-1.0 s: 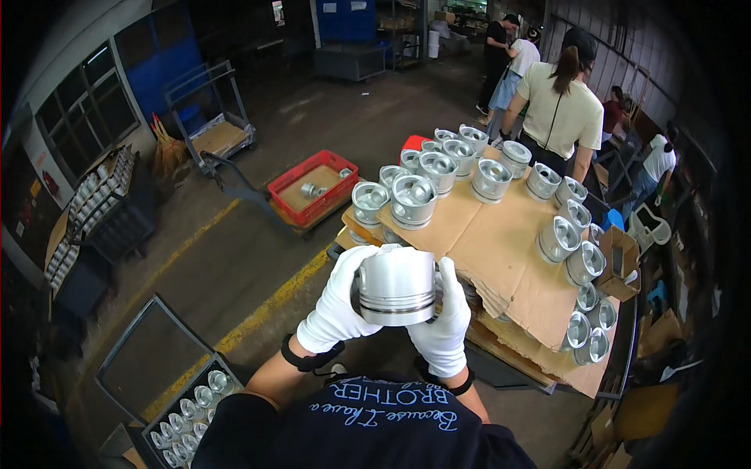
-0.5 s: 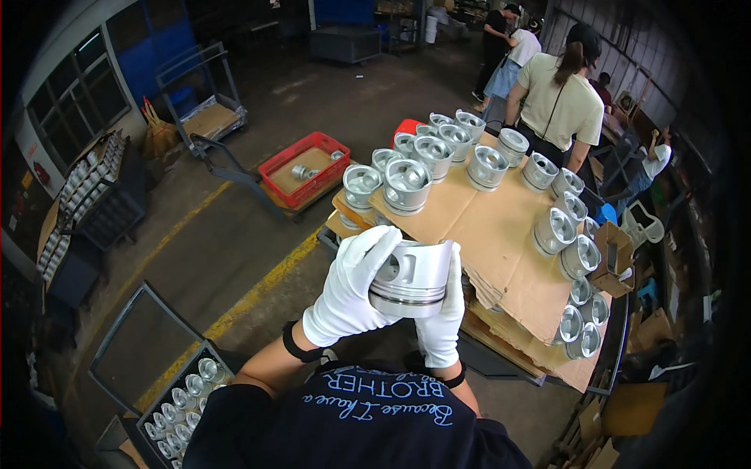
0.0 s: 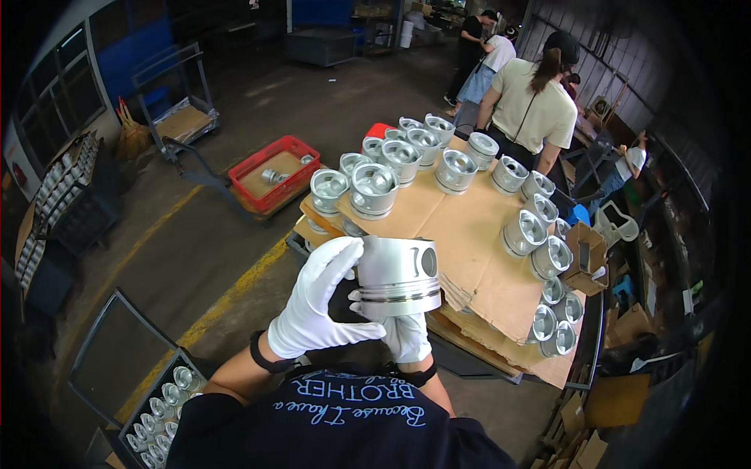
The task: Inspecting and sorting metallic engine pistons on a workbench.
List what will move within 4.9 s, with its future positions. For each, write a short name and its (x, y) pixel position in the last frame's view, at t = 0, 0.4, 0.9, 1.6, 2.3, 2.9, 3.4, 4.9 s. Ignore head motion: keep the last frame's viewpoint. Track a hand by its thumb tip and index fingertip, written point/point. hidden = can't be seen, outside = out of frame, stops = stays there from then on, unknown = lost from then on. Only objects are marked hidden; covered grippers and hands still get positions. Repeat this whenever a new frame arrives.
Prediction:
silver metal engine piston: (398, 277) (400, 289) (394, 324) (425, 310) (467, 292) (452, 214) (445, 199) (482, 229)
left hand: (380, 334)/(360, 242) (378, 341)/(360, 245) (382, 361)/(389, 279) (394, 325)/(399, 253) (438, 290)/(444, 253) (381, 218)/(392, 189) (376, 214)/(393, 182) (395, 218)/(408, 190)
right hand: (398, 294)/(380, 263) (424, 274)/(384, 257) (396, 286)/(414, 254) (462, 282)/(444, 299) (503, 268)/(491, 293) (454, 214)/(459, 216) (482, 184)/(476, 208) (515, 207)/(507, 231)

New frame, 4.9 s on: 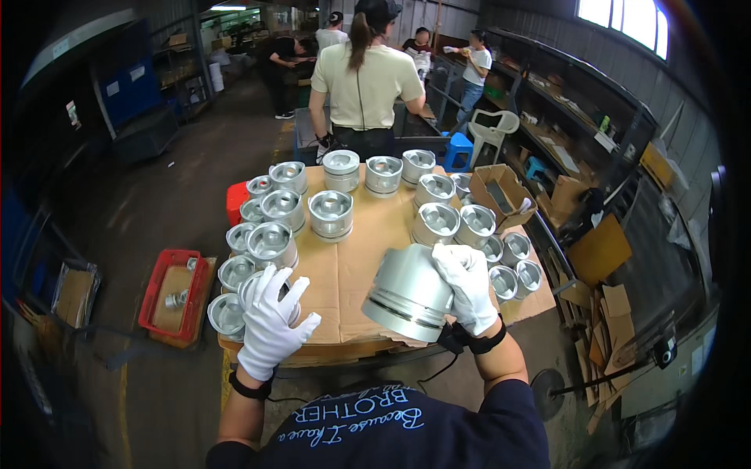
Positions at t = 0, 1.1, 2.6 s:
silver metal engine piston: (410, 293) (446, 295) (338, 256)
right hand: (429, 248)/(435, 276) (436, 300)/(434, 275) (327, 282)/(330, 264)

